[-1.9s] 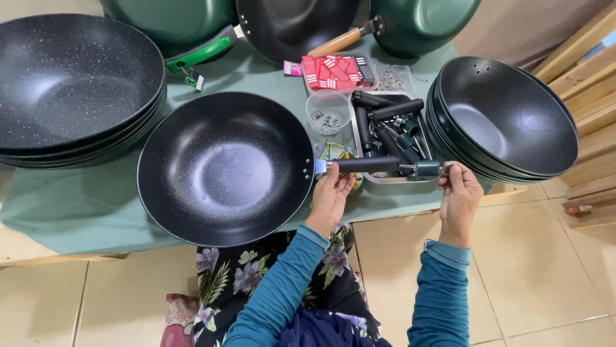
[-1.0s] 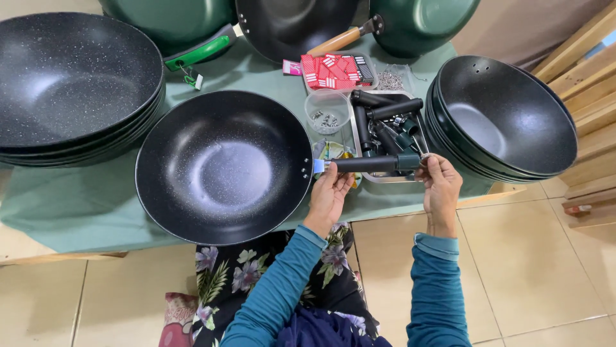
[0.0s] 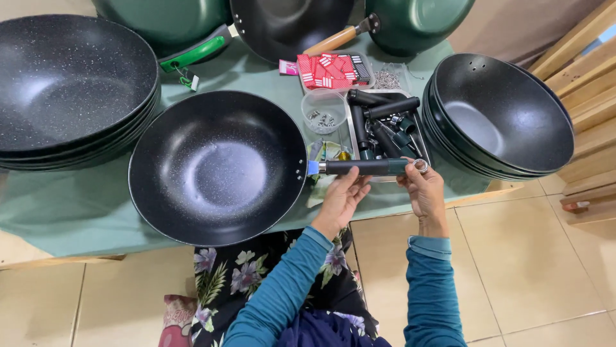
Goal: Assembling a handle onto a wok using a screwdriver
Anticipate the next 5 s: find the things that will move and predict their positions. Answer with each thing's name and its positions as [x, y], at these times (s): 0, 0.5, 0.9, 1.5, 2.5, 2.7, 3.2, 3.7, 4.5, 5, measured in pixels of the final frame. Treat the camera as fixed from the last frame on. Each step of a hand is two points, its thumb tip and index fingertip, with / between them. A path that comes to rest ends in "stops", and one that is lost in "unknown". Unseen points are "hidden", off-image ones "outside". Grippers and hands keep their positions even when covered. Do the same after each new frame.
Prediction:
left hand: [355, 167]/[357, 172] [377, 166]/[380, 169] [371, 165]/[376, 167] [325, 162]/[334, 159] [323, 163]/[333, 162] [323, 162]/[334, 162] [323, 162]/[333, 162] [322, 161]/[333, 165] [323, 162]/[332, 161] [382, 167]/[382, 170]
right hand: [407, 164]/[405, 159] [409, 165]/[408, 165] [409, 164]/[408, 167] [412, 162]/[407, 158] [418, 165]/[421, 159] [415, 162]/[415, 157] [416, 172]/[416, 161] [414, 165]/[411, 161] stops

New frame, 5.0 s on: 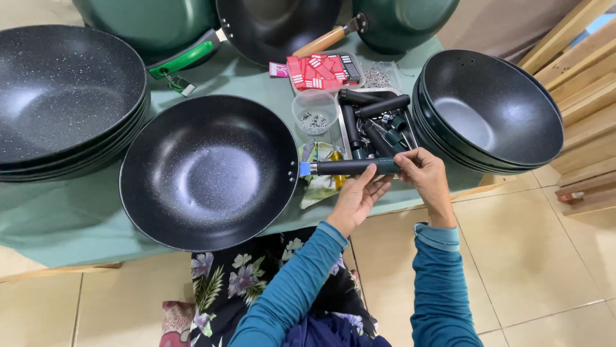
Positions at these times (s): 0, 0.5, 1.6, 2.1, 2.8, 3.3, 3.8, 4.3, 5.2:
right hand: [397, 157]/[397, 156] [413, 166]/[412, 155] [408, 151]/[412, 175] [405, 165]/[406, 155] [405, 160]/[403, 151] [406, 163]/[408, 159] [404, 151]/[406, 148] [408, 156]/[409, 147] [410, 160]/[407, 157]

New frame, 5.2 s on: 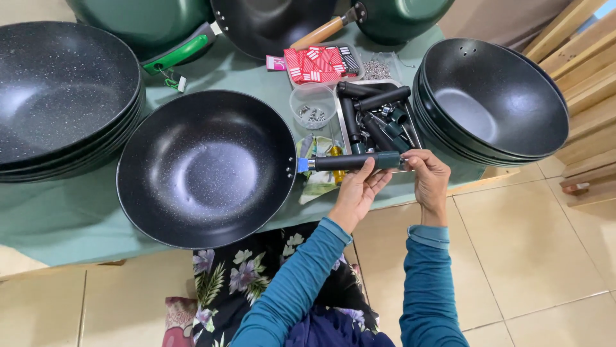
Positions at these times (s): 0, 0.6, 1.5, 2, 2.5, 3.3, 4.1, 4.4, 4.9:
right hand: [409, 155]/[407, 153] [405, 165]/[407, 147] [407, 166]/[408, 151] [409, 153]/[407, 149] [410, 164]/[408, 151] [409, 163]/[407, 152] [407, 147]/[410, 143] [403, 165]/[408, 150] [405, 151]/[406, 168]

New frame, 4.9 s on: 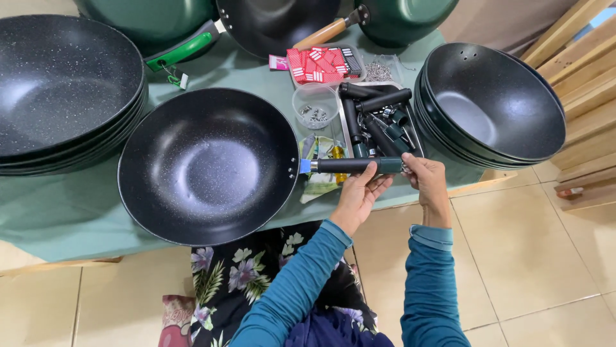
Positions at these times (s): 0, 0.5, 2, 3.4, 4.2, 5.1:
right hand: [405, 153]/[406, 170] [400, 172]/[408, 154] [406, 154]/[405, 169] [412, 153]/[408, 154] [414, 158]/[409, 151] [403, 164]/[402, 158]

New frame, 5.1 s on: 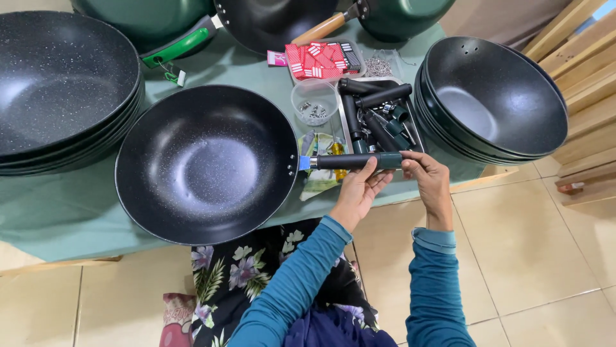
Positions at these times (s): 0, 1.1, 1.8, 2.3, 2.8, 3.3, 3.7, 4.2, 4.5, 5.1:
black speckled wok: [206, 164] [206, 165] [212, 168] [209, 145] stops
black handle grip: [346, 162] [347, 162] [355, 163] [350, 140] stops
dark green handle end cap: [389, 161] [390, 161] [397, 161] [393, 136] stops
metal eye bolt: [406, 162] [408, 162] [415, 161] [410, 135] stops
red striped tag with white back: hidden hidden hidden hidden hidden hidden [333, 47] [332, 49] [333, 44] [325, 74]
small metal ball chain: hidden hidden hidden hidden hidden hidden hidden hidden [397, 39] [356, 34]
left hand: [374, 160]/[377, 157] [376, 160]/[378, 159] [369, 163]/[384, 171] [340, 104]/[346, 99] [303, 52]/[310, 49] [308, 49]/[311, 43] [322, 42]/[316, 32] [315, 53]/[316, 47] [321, 49]/[324, 37] [309, 63]/[322, 49]
right hand: [402, 160]/[401, 153] [403, 155]/[403, 149] [406, 152]/[405, 146] [369, 89]/[366, 84] [331, 51]/[328, 51] [324, 48]/[326, 46] [358, 35]/[357, 32] [386, 59]/[388, 60] [395, 32]/[395, 34] [365, 31]/[359, 25]

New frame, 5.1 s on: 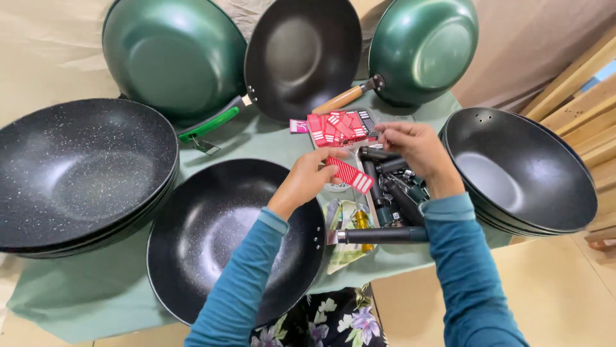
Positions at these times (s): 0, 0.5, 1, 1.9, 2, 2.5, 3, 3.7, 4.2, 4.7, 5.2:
red striped tag with white back: [350, 174] [340, 279] [331, 294] [324, 294] [323, 291] [321, 290] [325, 294] [329, 291] [339, 297] [352, 305] [351, 291]
small metal ball chain: [376, 134] [342, 251] [335, 278] [333, 282] [335, 280] [326, 278] [326, 282] [330, 283] [337, 283] [351, 288] [350, 292]
left hand: [335, 166]/[346, 152] [331, 269]/[328, 230] [323, 279]/[318, 265] [315, 284]/[315, 276] [314, 284]/[315, 275] [318, 288]/[317, 275] [323, 291]/[323, 276] [330, 295]/[331, 279] [331, 296]/[338, 278] [346, 293]/[349, 277] [349, 301]/[350, 289]
right hand: [385, 133]/[378, 126] [350, 254]/[343, 249] [337, 285]/[335, 283] [340, 288]/[335, 278] [344, 285]/[338, 275] [329, 286]/[327, 279] [331, 286]/[332, 280] [335, 284]/[337, 282] [342, 286]/[344, 284] [352, 292]/[355, 290] [354, 291]/[357, 289]

